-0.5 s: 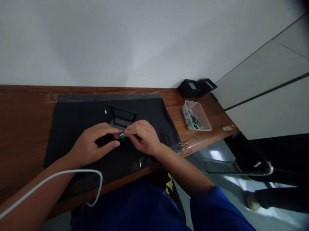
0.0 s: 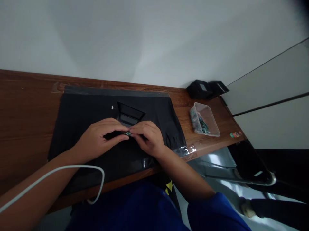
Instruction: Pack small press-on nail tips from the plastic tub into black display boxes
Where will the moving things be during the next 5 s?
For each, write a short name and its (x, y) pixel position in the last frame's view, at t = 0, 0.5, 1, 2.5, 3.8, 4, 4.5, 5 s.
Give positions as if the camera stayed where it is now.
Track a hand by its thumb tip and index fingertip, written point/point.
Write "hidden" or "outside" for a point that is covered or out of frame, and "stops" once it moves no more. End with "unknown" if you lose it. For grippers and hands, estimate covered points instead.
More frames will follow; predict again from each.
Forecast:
teal patterned nail tip: (128, 133) (123, 122) hidden (119, 119) (122, 125) (123, 126) (123, 124) (122, 121)
left hand: (128, 137)/(130, 132) (124, 123)/(124, 119) (123, 124)/(124, 121) (119, 120)/(120, 117) (123, 126)/(122, 121) (123, 128)/(124, 122) (124, 126)/(125, 119) (123, 123)/(125, 116)
right hand: (131, 133)/(128, 136) (131, 132)/(131, 132) (132, 130)/(130, 125) (136, 127)/(131, 127) (132, 128)/(128, 128) (131, 130)/(126, 130) (132, 128)/(128, 125) (130, 129)/(126, 123)

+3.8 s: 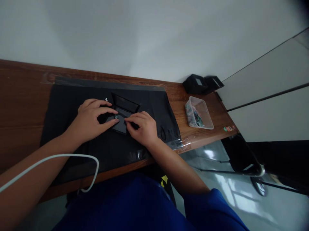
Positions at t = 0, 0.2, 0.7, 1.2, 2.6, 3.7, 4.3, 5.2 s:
left hand: (117, 118)/(117, 114) (118, 120)/(119, 115) (118, 118)/(119, 112) (117, 116)/(120, 109) (117, 134)/(117, 126) unknown
right hand: (127, 120)/(123, 121) (125, 122)/(121, 122) (127, 121)/(122, 118) (125, 122)/(121, 115) (117, 130)/(110, 127) (189, 105)/(188, 104) (186, 106)/(186, 106) (203, 105)/(206, 107)

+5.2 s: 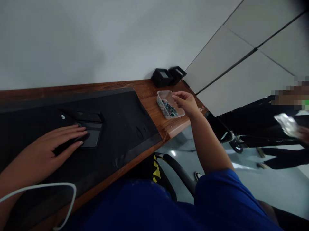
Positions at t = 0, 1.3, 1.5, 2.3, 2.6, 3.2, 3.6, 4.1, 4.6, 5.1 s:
pinkish glossy nail tip: hidden hidden hidden hidden hidden hidden (169, 102) (170, 104) (164, 105) (104, 130)
left hand: (79, 145)/(86, 133) (79, 145)/(86, 132) (79, 146)/(85, 133) (80, 145)/(85, 138) (81, 144)/(86, 136) (80, 142)/(85, 136) (78, 141)/(83, 135) (78, 138)/(81, 134) (77, 134)/(80, 132) (77, 132)/(78, 130)
right hand: (170, 96)/(173, 97) (164, 102)/(170, 102) (164, 102)/(170, 103) (167, 99)/(170, 100) (167, 99)/(171, 100) (166, 101)/(171, 102) (166, 100)/(171, 102) (168, 99)/(171, 103) (163, 101)/(167, 105) (106, 130)/(109, 133)

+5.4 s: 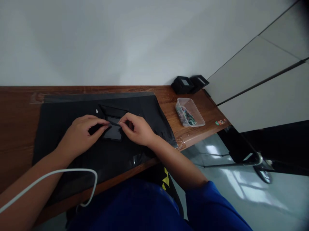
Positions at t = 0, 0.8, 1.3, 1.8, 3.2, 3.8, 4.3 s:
pinkish glossy nail tip: (118, 124) (117, 128) (117, 128) (116, 130) stops
right hand: (119, 125)/(121, 127) (118, 129)/(120, 129) (120, 130)/(115, 127) (120, 129)/(114, 130) (116, 130)/(115, 128) stops

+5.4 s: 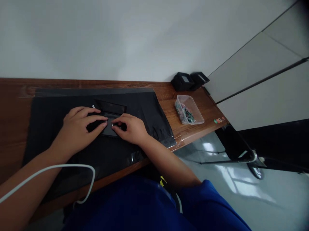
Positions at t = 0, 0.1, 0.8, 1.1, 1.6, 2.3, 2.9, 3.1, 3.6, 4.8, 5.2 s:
pinkish glossy nail tip: (113, 126) (112, 125) (111, 126) (111, 124) (110, 123) (111, 123) (110, 119) (109, 121) (111, 121) stops

